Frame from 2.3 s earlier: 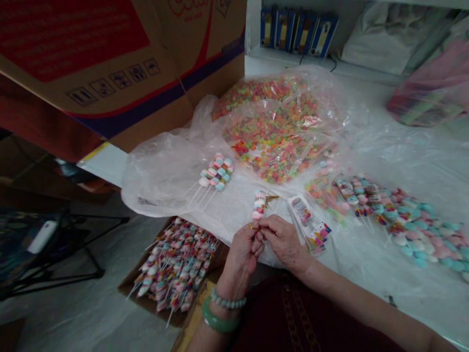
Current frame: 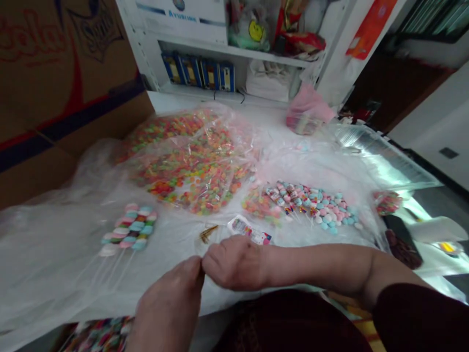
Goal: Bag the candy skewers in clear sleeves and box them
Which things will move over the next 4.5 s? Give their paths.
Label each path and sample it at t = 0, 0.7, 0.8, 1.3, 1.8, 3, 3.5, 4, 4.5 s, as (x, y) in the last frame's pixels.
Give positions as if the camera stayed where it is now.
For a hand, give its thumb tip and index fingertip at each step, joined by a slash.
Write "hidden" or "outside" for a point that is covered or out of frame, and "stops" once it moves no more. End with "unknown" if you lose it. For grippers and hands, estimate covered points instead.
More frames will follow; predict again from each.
sleeved pink and white candy skewer: hidden (219, 286) (231, 301) (266, 221) hidden hidden hidden hidden hidden
gold twist tie: hidden (232, 280) (246, 299) (282, 233) hidden hidden hidden hidden hidden
pink, blue and yellow candy skewer: (145, 231) (145, 231) (145, 231) (145, 231) (145, 231) (143, 242) (189, 267) (190, 285) (189, 287)
clear printed sleeve: (249, 231) (249, 231) (249, 231) (249, 231) (247, 242) outside (126, 313) (125, 307) (123, 302)
right hand: (211, 267)/(210, 276) (229, 282)/(230, 284) (237, 296)/(239, 302) (285, 231)/(291, 245) (256, 234)/(255, 228) (124, 277)/(125, 279) (212, 287)/(219, 297) (223, 292)/(224, 303) (217, 293)/(221, 301)

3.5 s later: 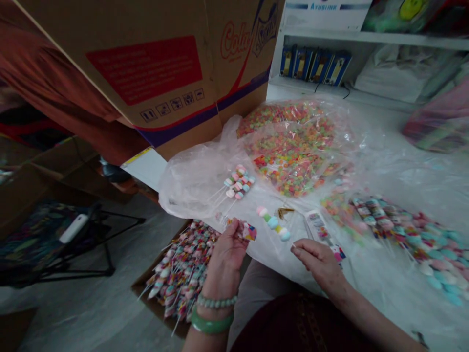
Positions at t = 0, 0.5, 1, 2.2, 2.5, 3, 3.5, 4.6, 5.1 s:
pink, blue and yellow candy skewer: (273, 223) (275, 236) (270, 237) (269, 231) (268, 233) (268, 235) (268, 226) (258, 224) (251, 213)
clear printed sleeve: (239, 227) (241, 223) (244, 219) (253, 218) (247, 214) (258, 212) (254, 210) (257, 216) (256, 211)
right hand: (293, 248)/(296, 259) (304, 258)/(301, 267) (295, 255)/(295, 264) (289, 247)/(290, 256) (288, 252)/(285, 257) (287, 260)/(284, 260) (283, 244)/(282, 249) (273, 235)/(273, 241) (276, 237)/(275, 242)

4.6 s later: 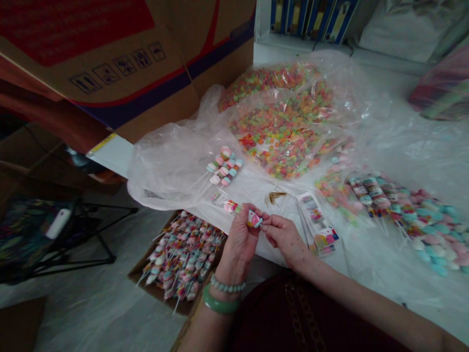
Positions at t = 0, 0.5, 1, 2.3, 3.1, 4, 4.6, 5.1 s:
pink, blue and yellow candy skewer: (243, 214) (235, 202) (250, 205) (276, 206) (261, 202) (263, 203) (274, 204) (293, 265)
clear printed sleeve: (237, 209) (236, 203) (250, 204) (276, 206) (261, 202) (263, 203) (274, 204) (293, 265)
gold twist tie: hidden hidden hidden hidden (275, 196) (254, 218) (263, 218) hidden
left hand: (249, 205)/(254, 210) (255, 205)/(256, 210) (267, 211)/(264, 218) (275, 225)/(274, 234) (263, 218)/(262, 227) (264, 218)/(260, 230) (270, 218)/(268, 231) (294, 257)/(274, 263)
right hand: (260, 225)/(261, 231) (264, 227)/(263, 232) (271, 223)/(266, 211) (271, 211)/(273, 208) (284, 203)/(276, 207) (266, 222)/(255, 220) (269, 224)/(272, 215) (284, 266)/(285, 263)

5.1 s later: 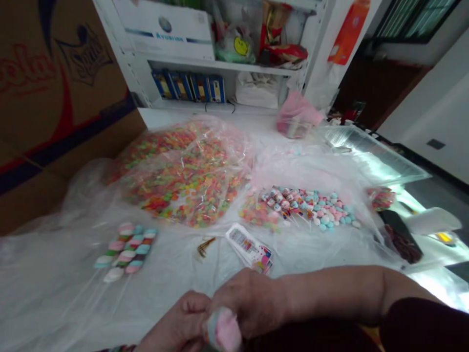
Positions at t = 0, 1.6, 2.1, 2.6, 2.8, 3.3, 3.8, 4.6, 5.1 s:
blue and pink candy skewer: (141, 251) (141, 251) (157, 258) (171, 264) (169, 267) (169, 267) (167, 271) (169, 329) (185, 302)
clear printed sleeve: (248, 245) (248, 245) (248, 245) (250, 254) (245, 260) (156, 318) (153, 332) (113, 340) (143, 312)
left hand: (216, 322)/(203, 346) (127, 301)/(129, 293) (154, 294)/(159, 295) (188, 300)/(193, 303) (211, 283)/(215, 279) (170, 309)/(173, 310) (148, 321)/(153, 323) (113, 329)/(113, 336) (139, 310)/(150, 307)

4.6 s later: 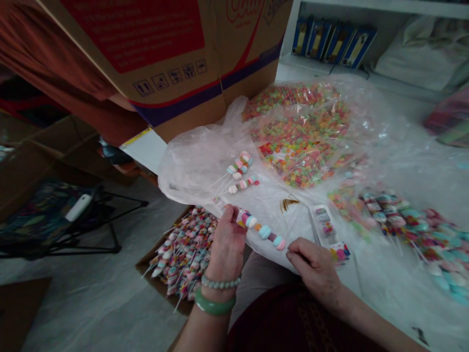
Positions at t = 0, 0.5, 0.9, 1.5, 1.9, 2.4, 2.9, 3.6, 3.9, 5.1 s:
blue and pink candy skewer: (264, 232) (272, 224) (269, 225) (268, 221) (268, 222) (269, 223) (273, 225) (273, 224) (288, 215) (373, 231)
clear printed sleeve: (232, 211) (255, 209) (253, 209) (247, 208) (250, 205) (245, 207) (246, 210) (257, 199) (277, 188) (439, 210)
left hand: (232, 205)/(232, 209) (253, 206)/(255, 209) (254, 209)/(255, 208) (256, 210)/(255, 211) (257, 209)/(258, 209) (259, 209)/(256, 207) (258, 210)/(258, 209) (274, 210)/(271, 207) (288, 202)/(289, 199) (413, 199)/(396, 207)
right hand: (290, 254)/(292, 264) (293, 243)/(293, 250) (287, 245)/(288, 250) (290, 239)/(288, 247) (283, 241)/(282, 247) (286, 238)/(285, 242) (290, 239)/(289, 243) (286, 242)/(287, 249) (307, 237)/(300, 242) (404, 269)/(400, 273)

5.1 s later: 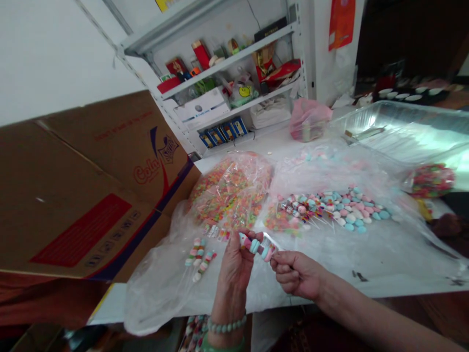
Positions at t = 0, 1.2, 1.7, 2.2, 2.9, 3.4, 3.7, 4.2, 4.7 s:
blue and pink candy skewer: (256, 247) (255, 235) (255, 241) (255, 246) (254, 245) (251, 242) (248, 240) stops
clear printed sleeve: (229, 237) (233, 227) (233, 236) (235, 236) (234, 233) (236, 235) (238, 233) (242, 238) (245, 239)
left hand: (237, 229)/(245, 232) (242, 221)/(252, 228) (242, 227)/(251, 235) (242, 228)/(245, 229) (239, 227)/(244, 228) (246, 229)/(252, 231) (239, 229)/(243, 228) (243, 230)/(246, 231) (262, 243)/(263, 240)
right hand: (273, 259)/(276, 263) (269, 244)/(268, 248) (267, 249)/(267, 253) (268, 256)/(268, 264) (268, 259)/(262, 261) (264, 251)/(260, 256) (262, 250)/(260, 254) (263, 251)/(267, 257) (266, 252)/(259, 249)

